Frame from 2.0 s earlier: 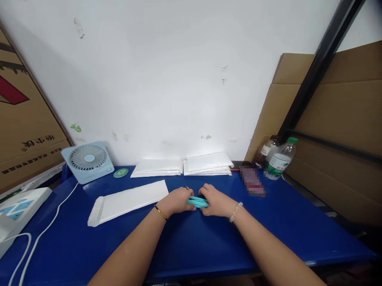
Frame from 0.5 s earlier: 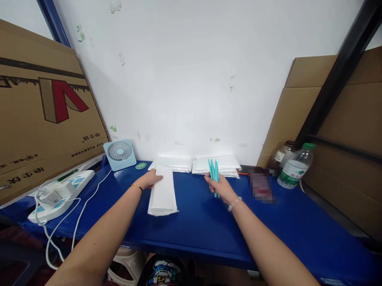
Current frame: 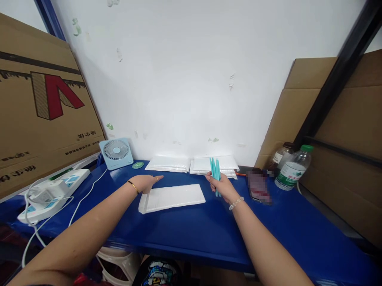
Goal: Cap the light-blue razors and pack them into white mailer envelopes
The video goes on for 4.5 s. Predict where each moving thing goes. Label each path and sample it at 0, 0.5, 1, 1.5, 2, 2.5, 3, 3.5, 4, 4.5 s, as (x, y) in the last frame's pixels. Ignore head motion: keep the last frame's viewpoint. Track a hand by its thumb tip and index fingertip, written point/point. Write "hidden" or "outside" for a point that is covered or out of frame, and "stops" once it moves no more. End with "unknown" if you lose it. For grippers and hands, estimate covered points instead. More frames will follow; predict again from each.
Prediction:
bunch of light-blue razors: (215, 173) (229, 167) (237, 165) (242, 173) (242, 203) hidden hidden hidden hidden hidden
white mailer envelope: (173, 198) (189, 209) (226, 239) (211, 218) (201, 199) (199, 195) (188, 181) (191, 186) (213, 156) (209, 158)
left hand: (150, 192)/(163, 177) (177, 193)/(196, 185) (211, 246)/(237, 223) (210, 239)/(226, 208) (199, 209)/(206, 189) (198, 213)/(203, 180) (188, 191)/(189, 169) (188, 182)/(193, 173) (169, 169)/(165, 166) (166, 170)/(167, 170)
right hand: (207, 176)/(208, 177) (218, 169)/(219, 170) (226, 166)/(226, 167) (232, 178)/(232, 179) (250, 207)/(247, 207) (221, 179)/(221, 181) (187, 167)/(175, 148) (189, 161)/(192, 155) (228, 149)/(231, 155) (185, 169)/(183, 165)

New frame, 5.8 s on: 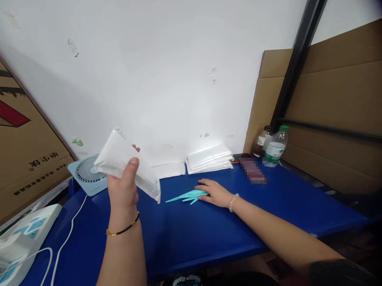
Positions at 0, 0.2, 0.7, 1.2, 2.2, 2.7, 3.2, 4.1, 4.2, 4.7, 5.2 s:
white mailer envelope: (128, 165) (149, 180) (141, 205) stops
left hand: (138, 159)/(130, 148) (167, 178)/(158, 161) (191, 191)/(192, 189) (187, 185)/(188, 186) (197, 183)/(196, 186) (190, 185)/(189, 183) (196, 184)/(194, 186) (199, 190)/(197, 192) (198, 187)/(197, 189) (201, 185)/(200, 184) (193, 181)/(193, 181)
right hand: (200, 198)/(195, 188) (202, 200)/(196, 189) (215, 182)/(212, 182) (215, 179)/(215, 180) (216, 180)/(218, 181) (206, 192)/(207, 189) (213, 181)/(216, 181) (207, 184)/(210, 188) (209, 181)/(212, 186) (217, 192)/(219, 189) (219, 182)/(220, 181)

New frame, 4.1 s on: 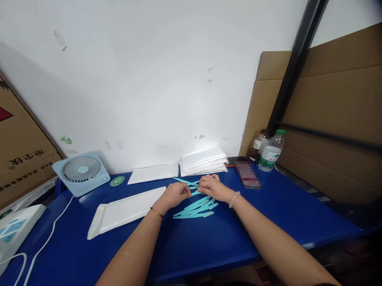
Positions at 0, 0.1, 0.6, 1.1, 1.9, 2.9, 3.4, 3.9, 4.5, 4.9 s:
light-blue razor: (195, 216) (195, 216) (195, 216) (195, 216) (195, 216) (195, 216) (195, 216) (196, 207) (196, 197) (189, 185)
clear razor cap: hidden hidden hidden hidden hidden hidden hidden hidden (207, 196) (209, 176)
left hand: (190, 194)/(188, 197) (190, 191)/(188, 193) (193, 189)/(192, 188) (185, 184)/(185, 185) (186, 188)/(185, 187) (193, 191)/(192, 189) (189, 188)/(189, 185) (194, 201)/(193, 205) (190, 197)/(190, 199) (191, 184)/(193, 191)
right hand: (199, 189)/(202, 193) (201, 185)/(205, 191) (209, 197)/(211, 194) (211, 187)/(213, 186) (213, 188)/(213, 186) (213, 210)/(213, 202) (211, 186)/(213, 184) (207, 189)/(206, 191) (208, 197)/(211, 196) (210, 178)/(209, 178)

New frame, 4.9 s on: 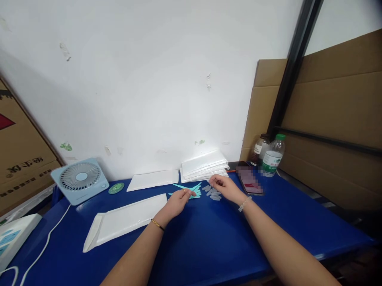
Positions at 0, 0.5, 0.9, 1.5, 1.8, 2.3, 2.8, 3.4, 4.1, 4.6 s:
light-blue razor: (190, 192) (191, 191) (191, 191) (190, 191) (195, 207) (193, 219) stops
light-blue razor: hidden hidden hidden hidden hidden (185, 195) (188, 193) (191, 192) (193, 210) (193, 210)
clear razor cap: (209, 182) (206, 182) (198, 187) (196, 188) (201, 204) (203, 213) stops
clear razor cap: hidden hidden hidden hidden hidden (210, 197) (209, 185) (203, 188) (206, 203) (206, 203)
clear razor cap: hidden hidden hidden hidden hidden hidden hidden hidden (216, 193) (211, 184)
left hand: (191, 191)/(194, 198) (191, 193)/(191, 200) (192, 193)/(191, 200) (192, 193)/(192, 200) (198, 208)/(197, 213) (185, 199)/(186, 198) (187, 192)/(187, 197) (190, 194)/(189, 198) (185, 199)/(184, 202) (188, 191)/(187, 198)
right hand: (211, 184)/(210, 184) (210, 179)/(212, 183) (206, 183)/(209, 186) (206, 185)/(208, 188) (205, 194)/(207, 196) (214, 198)/(214, 199) (211, 184)/(209, 185) (204, 187)/(204, 189) (221, 194)/(219, 194) (212, 182)/(211, 183)

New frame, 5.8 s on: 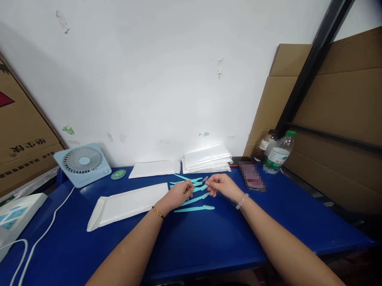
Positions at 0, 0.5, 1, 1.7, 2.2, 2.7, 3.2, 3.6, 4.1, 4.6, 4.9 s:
light-blue razor: (194, 189) (191, 207) (191, 207) (191, 207) (191, 207) (191, 207) (191, 207) (191, 207) hidden hidden hidden
light-blue razor: hidden (190, 187) (189, 192) (190, 182) (195, 199) (195, 199) (195, 199) (195, 199) hidden hidden hidden
light-blue razor: hidden hidden hidden hidden hidden (188, 182) (188, 183) (190, 184) (193, 188) (195, 198) (195, 198)
clear razor cap: (205, 187) (205, 202) (205, 202) (205, 202) hidden hidden hidden hidden hidden hidden hidden
clear razor cap: hidden (210, 187) (209, 183) (205, 182) (208, 201) hidden hidden hidden hidden hidden hidden
clear razor cap: hidden hidden hidden hidden hidden (206, 183) (206, 181) (204, 181) (203, 186) (210, 195) hidden
left hand: (194, 188)/(194, 193) (188, 189)/(190, 187) (187, 190)/(188, 189) (189, 181)/(189, 183) (193, 191)/(192, 188) (184, 184)/(186, 180) (184, 184)/(184, 184) (186, 184)/(186, 185) (191, 188)/(190, 189) (183, 183)/(182, 183) (182, 181)/(183, 184)
right hand: (206, 181)/(208, 186) (213, 189)/(213, 190) (214, 186)/(211, 186) (208, 183)/(207, 182) (208, 189)/(207, 189) (210, 183)/(208, 185) (209, 179)/(209, 179) (207, 180)/(208, 180) (206, 184)/(205, 184) (217, 184)/(215, 184) (216, 177)/(214, 179)

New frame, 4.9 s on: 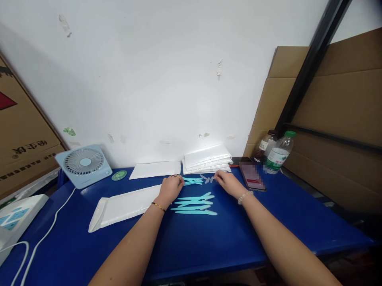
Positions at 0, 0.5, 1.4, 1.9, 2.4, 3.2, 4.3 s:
light-blue razor: (187, 182) (192, 180) (195, 193) (195, 193) hidden hidden hidden
light-blue razor: hidden hidden (189, 181) (191, 184) (194, 190) stops
light-blue razor: hidden hidden hidden hidden hidden (189, 187) (191, 179)
clear razor cap: (213, 178) (210, 175) (207, 189) hidden hidden hidden hidden
clear razor cap: hidden hidden hidden hidden hidden (207, 185) (205, 176)
left hand: (182, 182)/(183, 185) (186, 179)/(186, 183) (187, 189)/(187, 188) (185, 183)/(185, 187) (190, 186)/(190, 189) (185, 187)/(184, 188) (190, 180)/(191, 180)
right hand: (216, 177)/(215, 179) (213, 173)/(213, 178) (214, 181)/(212, 181) (211, 181)/(211, 185) (209, 184)/(206, 187) (209, 185)/(209, 185) (207, 177)/(206, 177)

